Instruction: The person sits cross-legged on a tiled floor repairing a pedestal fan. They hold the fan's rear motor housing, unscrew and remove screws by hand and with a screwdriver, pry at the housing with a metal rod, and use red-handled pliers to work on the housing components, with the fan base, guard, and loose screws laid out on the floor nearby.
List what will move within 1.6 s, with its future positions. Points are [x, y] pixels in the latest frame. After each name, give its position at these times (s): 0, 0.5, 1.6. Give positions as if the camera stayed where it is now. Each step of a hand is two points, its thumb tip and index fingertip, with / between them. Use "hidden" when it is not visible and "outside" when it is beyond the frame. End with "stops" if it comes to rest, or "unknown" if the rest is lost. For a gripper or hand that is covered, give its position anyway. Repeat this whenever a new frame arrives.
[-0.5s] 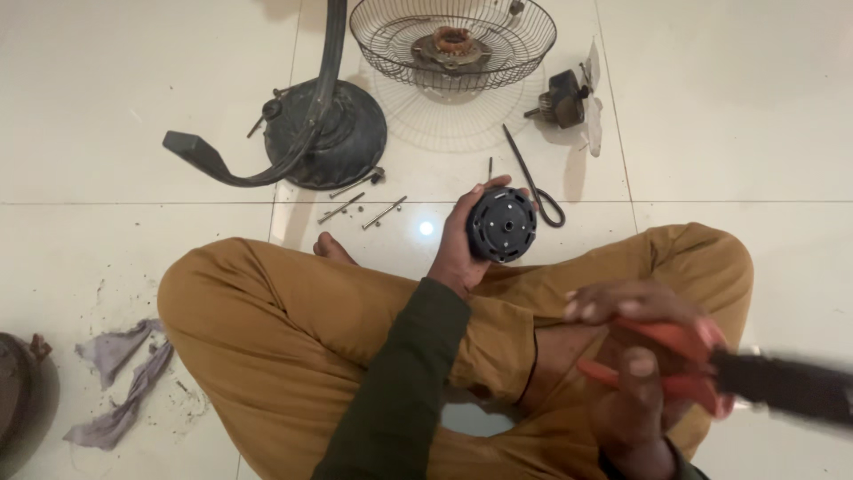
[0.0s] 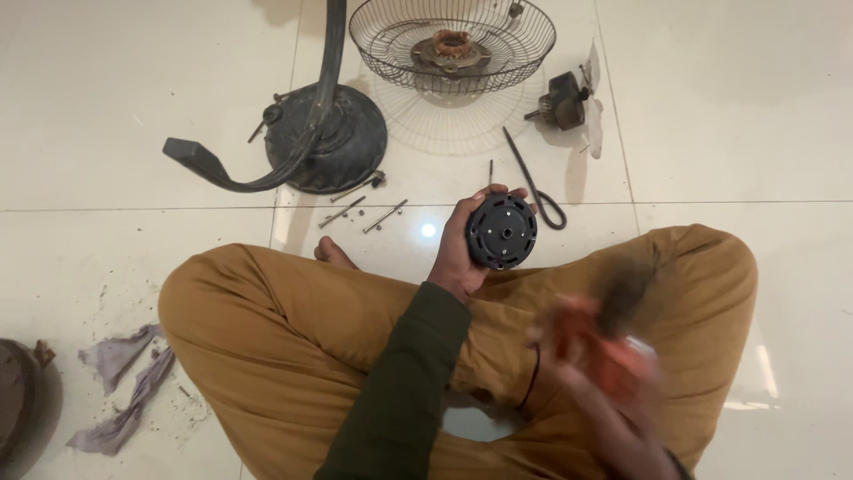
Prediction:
black round motor housing: [503, 231] [493, 229] [479, 217]
red-handled pliers: [606, 333] [538, 284] [547, 276]
left hand: [479, 196]/[502, 192] [466, 195]/[490, 186] [438, 183]/[482, 167]
right hand: [564, 357]/[571, 297] [525, 329]/[522, 302] [521, 325]/[521, 299]

